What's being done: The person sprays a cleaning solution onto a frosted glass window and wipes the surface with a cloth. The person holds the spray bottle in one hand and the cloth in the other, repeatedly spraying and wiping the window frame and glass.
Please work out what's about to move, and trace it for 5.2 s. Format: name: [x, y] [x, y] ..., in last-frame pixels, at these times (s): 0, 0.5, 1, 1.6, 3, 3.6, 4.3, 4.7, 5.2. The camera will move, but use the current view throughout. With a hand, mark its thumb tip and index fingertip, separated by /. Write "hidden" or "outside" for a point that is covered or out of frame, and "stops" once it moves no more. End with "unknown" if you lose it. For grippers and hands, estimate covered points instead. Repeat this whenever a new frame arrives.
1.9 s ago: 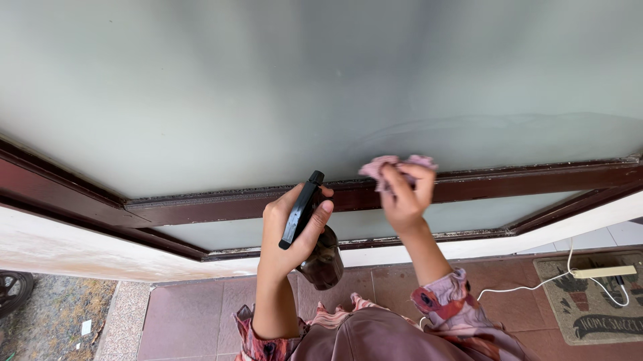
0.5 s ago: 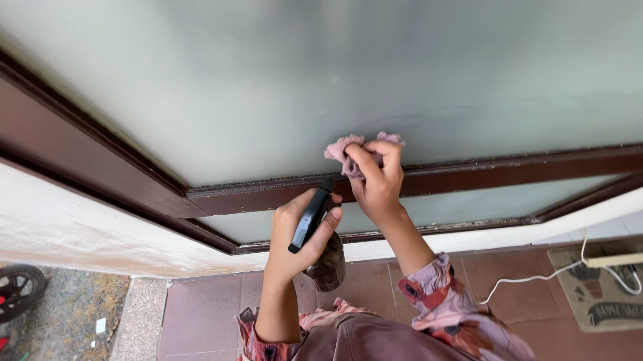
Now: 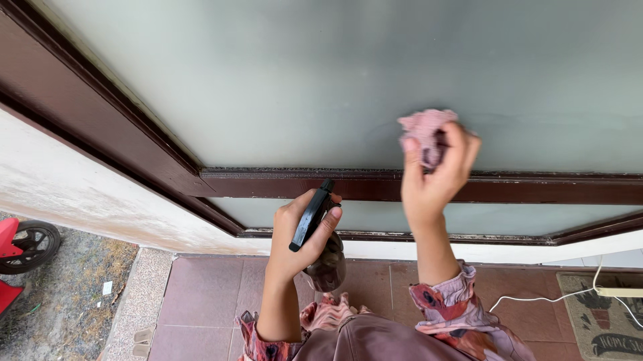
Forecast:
dark spray bottle with black trigger: [320, 249] [272, 248] [215, 263] [156, 273] [86, 287] [88, 280] [148, 257] [172, 243] [190, 247]
pink cleaning cloth: [427, 132] [391, 167] [273, 153] [251, 154] [166, 155] [217, 170] [242, 139] [171, 142] [170, 101]
left hand: [339, 208]/[335, 201] [285, 205]/[287, 199] [231, 220]/[232, 216] [166, 230]/[177, 223] [94, 246]/[108, 239] [98, 241]/[111, 234] [154, 215]/[167, 210] [181, 200]/[189, 193] [197, 201]/[207, 195]
right hand: [409, 138]/[436, 122] [388, 169]/[394, 164] [278, 165]/[273, 151] [255, 163]/[251, 152] [177, 163]/[158, 152] [221, 173]/[211, 164] [251, 152]/[232, 134] [179, 150]/[159, 137] [185, 109]/[154, 91]

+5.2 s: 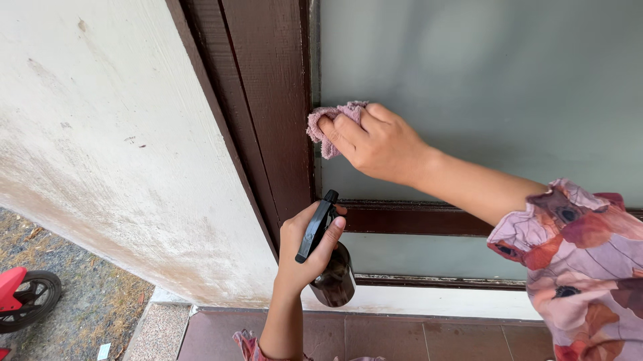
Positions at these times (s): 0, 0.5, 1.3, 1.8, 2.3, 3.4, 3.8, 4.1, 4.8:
dark spray bottle with black trigger: [329, 261] [334, 237] [333, 161] [334, 196] [336, 213] [379, 238] [418, 232] [445, 235] [468, 236]
pink cleaning cloth: [333, 124] [377, 89] [347, 31] [456, 59] [410, 168] [450, 132] [535, 140] [493, 142] [526, 146]
left hand: [343, 216]/[342, 212] [348, 185]/[348, 183] [343, 87]/[347, 94] [353, 131]/[354, 136] [352, 158]/[355, 161] [396, 191]/[394, 190] [438, 186]/[430, 186] [464, 191]/[454, 191] [486, 192]/[473, 190]
right hand: [341, 132]/[324, 114] [389, 101]/[375, 84] [357, 50]/[340, 22] [456, 68]/[450, 51] [406, 175]/[401, 162] [451, 141]/[454, 125] [529, 142]/[531, 130] [492, 149]/[492, 134] [522, 151]/[523, 138]

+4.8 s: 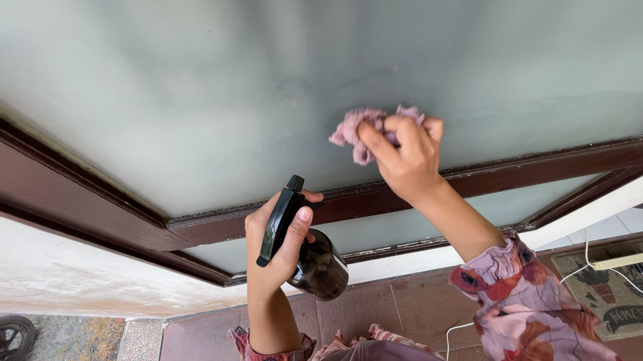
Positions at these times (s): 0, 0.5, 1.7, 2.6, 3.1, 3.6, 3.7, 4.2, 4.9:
dark spray bottle with black trigger: [308, 252] [323, 250] [305, 262] [392, 255] [461, 240] [491, 234] [498, 228] [517, 219] [557, 219]
pink cleaning cloth: [369, 130] [449, 72] [454, 127] [539, 95] [538, 124] [526, 114] [542, 116] [583, 73] [629, 80]
left hand: [310, 204]/[315, 196] [324, 203]/[329, 196] [307, 213]/[313, 209] [405, 204]/[397, 203] [473, 189]/[458, 188] [507, 182]/[485, 185] [515, 177]/[492, 180] [540, 172]/[517, 173] [591, 180]/[566, 175]
right hand: [370, 134]/[360, 124] [447, 85]/[444, 61] [457, 135]/[459, 113] [520, 119]/[550, 85] [528, 138]/[551, 110] [519, 136]/[538, 101] [528, 137]/[554, 100] [563, 109]/[613, 62] [597, 109]/outside

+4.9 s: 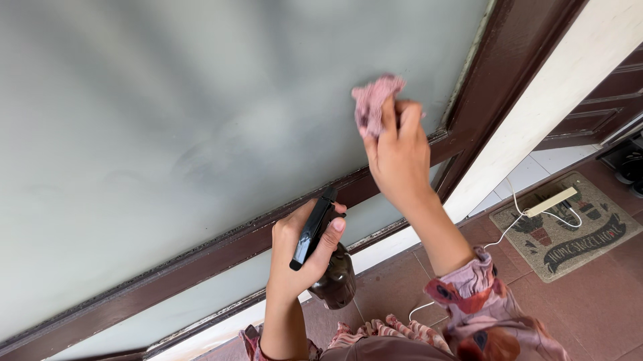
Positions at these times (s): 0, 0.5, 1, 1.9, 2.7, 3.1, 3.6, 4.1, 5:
dark spray bottle with black trigger: [328, 261] [323, 271] [321, 273] [341, 299] [357, 314] [354, 329] [357, 330] [364, 329] [337, 324]
pink cleaning cloth: [377, 102] [457, 54] [445, 99] [453, 146] [448, 160] [474, 153] [453, 160] [385, 193] [404, 180]
left hand: [344, 217]/[338, 209] [339, 228]/[332, 220] [335, 231]/[329, 221] [349, 264]/[343, 251] [369, 284]/[362, 271] [366, 299]/[359, 283] [369, 302]/[362, 285] [375, 303]/[369, 288] [353, 290]/[343, 279]
right hand: [367, 131]/[389, 96] [424, 83]/[441, 79] [427, 114]/[435, 101] [433, 155]/[437, 144] [440, 162]/[452, 148] [471, 154]/[470, 143] [446, 163]/[444, 152] [374, 201]/[377, 181] [396, 185]/[413, 163]

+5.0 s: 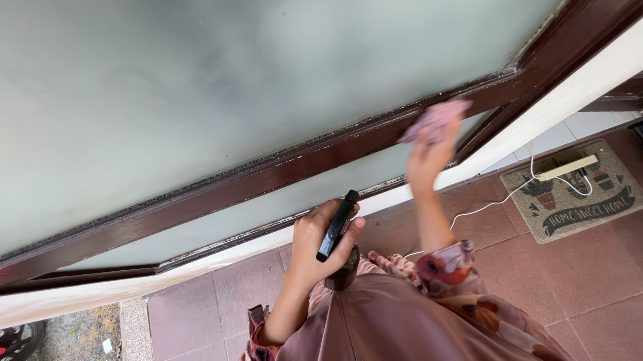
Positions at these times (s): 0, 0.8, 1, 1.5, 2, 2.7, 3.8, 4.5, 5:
dark spray bottle with black trigger: [340, 250] [350, 241] [357, 242] [362, 243] [354, 245] [306, 252] [246, 269] [158, 308] [133, 319]
pink cleaning cloth: [435, 121] [490, 107] [445, 134] [524, 109] [431, 141] [383, 151] [299, 158] [235, 163] [308, 154]
left hand: [361, 220]/[353, 209] [370, 209]/[362, 200] [380, 212]/[372, 204] [384, 213]/[376, 204] [375, 213]/[367, 204] [322, 219]/[316, 211] [260, 236]/[257, 226] [166, 274]/[169, 264] [141, 289]/[146, 279]
right hand: [425, 126]/[450, 103] [480, 106]/[497, 103] [438, 133]/[447, 132] [520, 106]/[530, 102] [426, 139]/[452, 126] [381, 152]/[398, 139] [295, 163]/[310, 151] [230, 166]/[241, 161] [303, 151]/[314, 150]

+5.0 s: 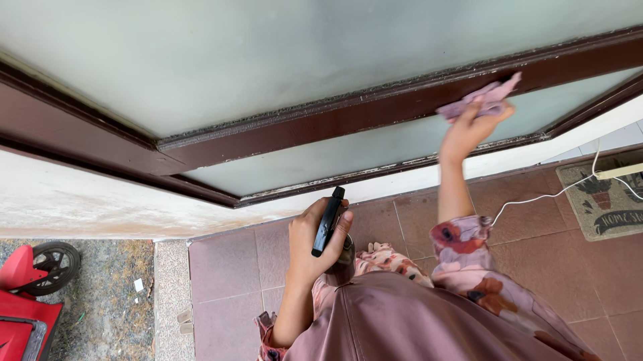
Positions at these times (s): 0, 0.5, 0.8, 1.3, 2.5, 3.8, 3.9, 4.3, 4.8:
dark spray bottle with black trigger: [337, 241] [370, 224] [394, 213] [436, 196] [374, 194] [263, 231] [260, 232] [257, 232] [249, 232]
pink cleaning cloth: [482, 100] [458, 118] [535, 98] [598, 73] [481, 85] [351, 121] [400, 109] [288, 131] [307, 126]
left hand: [349, 212]/[342, 205] [385, 191]/[375, 184] [411, 179]/[400, 174] [456, 162]/[441, 156] [395, 162]/[386, 156] [278, 198]/[275, 192] [275, 198]/[272, 192] [272, 197]/[269, 189] [261, 196]/[258, 191]
right hand: [480, 97]/[489, 97] [455, 114]/[469, 105] [535, 97]/[546, 92] [589, 75]/[606, 69] [478, 83]/[498, 73] [347, 122]/[358, 116] [397, 106]/[409, 104] [290, 139]/[300, 126] [303, 129]/[314, 120]

